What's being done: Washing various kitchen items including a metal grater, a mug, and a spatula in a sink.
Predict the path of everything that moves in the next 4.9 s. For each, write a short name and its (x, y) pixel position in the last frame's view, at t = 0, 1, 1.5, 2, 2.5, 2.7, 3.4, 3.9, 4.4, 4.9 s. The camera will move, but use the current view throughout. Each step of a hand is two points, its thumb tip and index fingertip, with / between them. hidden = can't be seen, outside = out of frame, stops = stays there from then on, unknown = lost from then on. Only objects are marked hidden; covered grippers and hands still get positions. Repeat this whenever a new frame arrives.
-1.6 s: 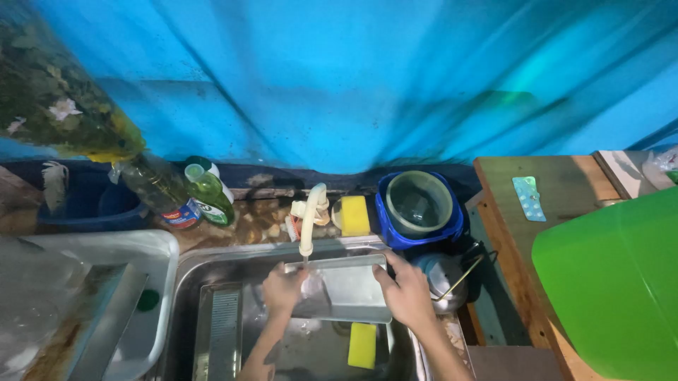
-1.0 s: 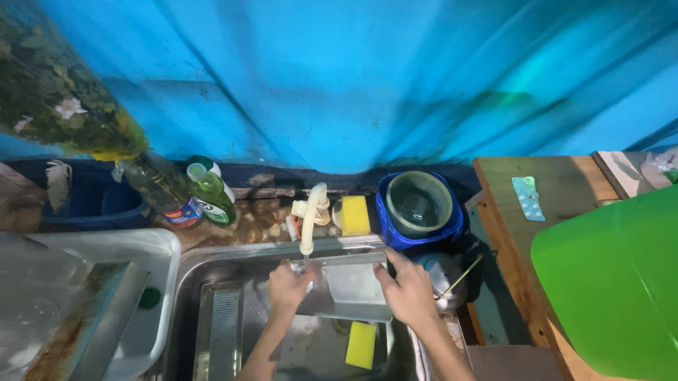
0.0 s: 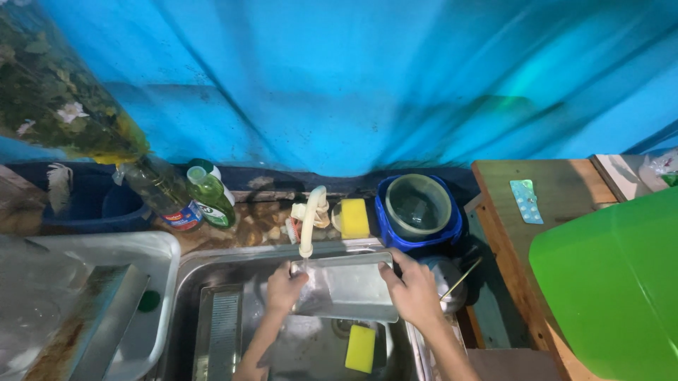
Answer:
left hand: (306, 273)/(293, 270) (304, 273)/(298, 270) (305, 280)/(304, 273) (313, 275)/(291, 257) (311, 277)/(301, 261) (300, 272)/(299, 265) (304, 273)/(297, 262) (304, 273)/(301, 265) (301, 273)/(300, 261) (286, 284)/(281, 266)

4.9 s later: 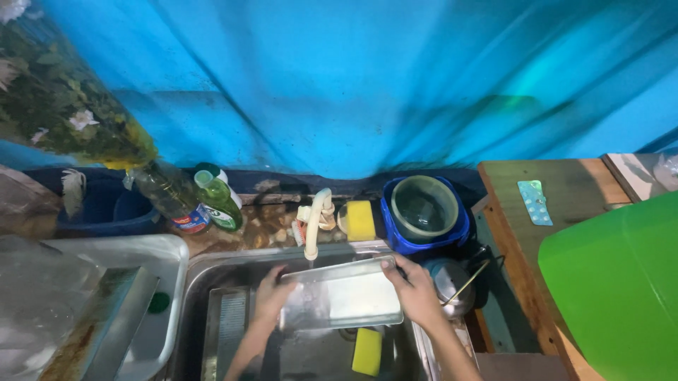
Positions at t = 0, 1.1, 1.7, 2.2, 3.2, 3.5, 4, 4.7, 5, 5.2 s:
rectangular metal loaf pan: (339, 294) (275, 312) (281, 314) (283, 310) (278, 304) (277, 305) (278, 306) (276, 302) stops
left hand: (292, 285)/(287, 267) (255, 332)/(213, 303) (274, 331)/(229, 297) (278, 330)/(234, 295) (270, 317)/(224, 287) (267, 320)/(225, 290) (270, 323)/(228, 294) (274, 343)/(234, 308) (265, 347)/(226, 311) (262, 348)/(224, 310)
right hand: (383, 262)/(379, 259) (300, 275)/(305, 270) (303, 276)/(307, 275) (308, 277)/(306, 272) (305, 274)/(306, 269) (305, 270)/(305, 269) (306, 277)/(308, 270) (296, 273)/(307, 260) (302, 281)/(302, 276) (300, 282)/(301, 272)

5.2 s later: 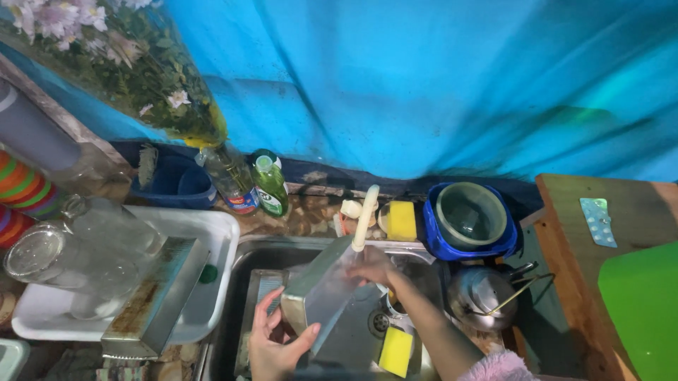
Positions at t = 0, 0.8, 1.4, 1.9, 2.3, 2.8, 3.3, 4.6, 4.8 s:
rectangular metal loaf pan: (321, 290) (330, 287) (315, 297) (318, 296) (320, 295) (316, 295) (343, 288) (329, 287) (316, 288)
left hand: (316, 329)/(282, 288) (279, 314)/(299, 307) (264, 307)/(264, 301) (265, 300)/(265, 292) (269, 301)/(270, 287) (270, 305)/(263, 294) (287, 303)/(302, 301) (278, 296)/(273, 283) (272, 291)/(262, 272)
right hand: (346, 273)/(347, 264) (390, 257)/(383, 252) (348, 266)/(349, 257) (351, 269)/(354, 259) (351, 261)/(349, 253) (368, 267)/(364, 267) (408, 257)/(402, 260) (388, 283)/(389, 269) (372, 291)/(372, 277)

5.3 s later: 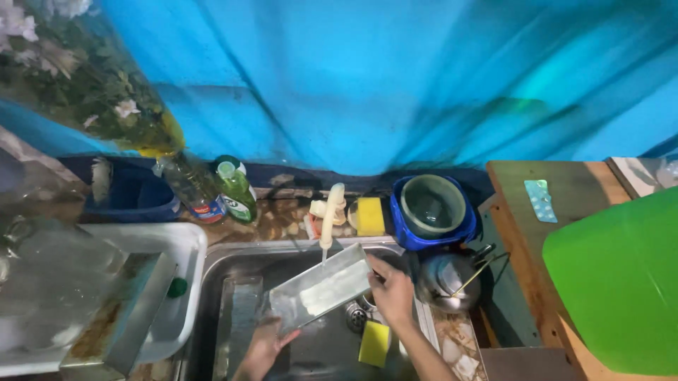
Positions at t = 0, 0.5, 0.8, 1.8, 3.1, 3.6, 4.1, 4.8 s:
rectangular metal loaf pan: (321, 288) (291, 280) (319, 283) (299, 310) hidden hidden hidden (108, 301)
white mug with dark print: (371, 301) (371, 301) (371, 301) (371, 301) (379, 296) (360, 295) (314, 294) (308, 292)
metal spoon: (373, 269) (373, 269) (373, 269) (373, 269) (370, 268) (370, 274) (328, 267) (306, 261)
left hand: (276, 317)/(280, 312) (244, 297)/(232, 271) (270, 320)/(270, 310) (287, 362)/(274, 329) unknown
right hand: (371, 275)/(370, 257) (346, 284)/(341, 269) (366, 262)/(365, 248) (331, 253)/(329, 250) (366, 303)/(367, 291) (386, 316)/(386, 313) (318, 296)/(316, 292) (302, 266)/(306, 268)

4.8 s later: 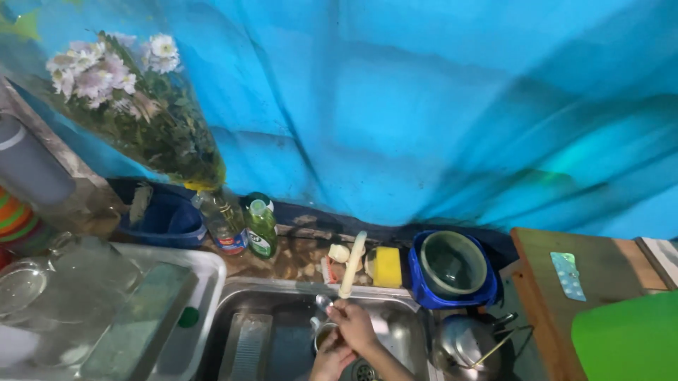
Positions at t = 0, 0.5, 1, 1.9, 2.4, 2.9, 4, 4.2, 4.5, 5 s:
white mug with dark print: (328, 339) (334, 346) (334, 348) hidden hidden (329, 313) (330, 322) (335, 323) (338, 314) (335, 307)
metal spoon: (329, 306) (332, 306) (347, 302) (124, 210) hidden hidden hidden hidden hidden hidden
left hand: (345, 338)/(339, 321) (336, 315)/(336, 315) (338, 329)/(333, 322) (152, 210)/(154, 205) (218, 256)/(229, 262) (315, 323)/(324, 323) (309, 312)/(323, 319) (304, 324)/(315, 329) (291, 329)/(304, 326) (274, 326)/(288, 321)
right hand: (327, 311)/(331, 314) (333, 295)/(328, 303) (359, 282)/(354, 279) unknown

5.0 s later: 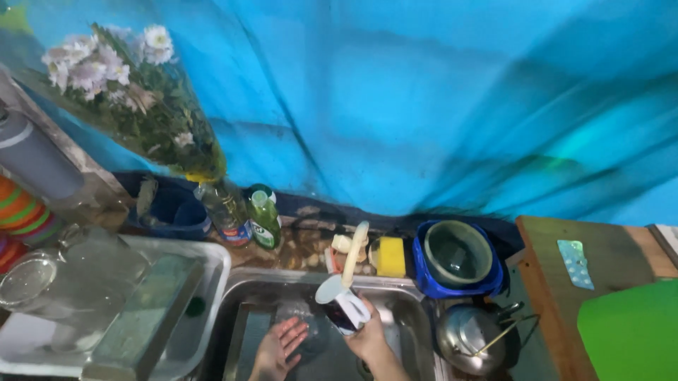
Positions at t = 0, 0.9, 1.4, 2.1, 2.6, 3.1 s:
white mug with dark print: (342, 304) (330, 317) (327, 321) (189, 319) (188, 322) (202, 319)
left hand: (283, 324)/(297, 319) (265, 328)/(281, 335) (309, 320)/(297, 315) (202, 340)/(182, 294) (191, 335)/(189, 300) (196, 330)/(207, 298)
right hand: (339, 312)/(339, 318) (332, 310)/(332, 315) (336, 305)/(332, 313) (372, 354)/(373, 352) unknown

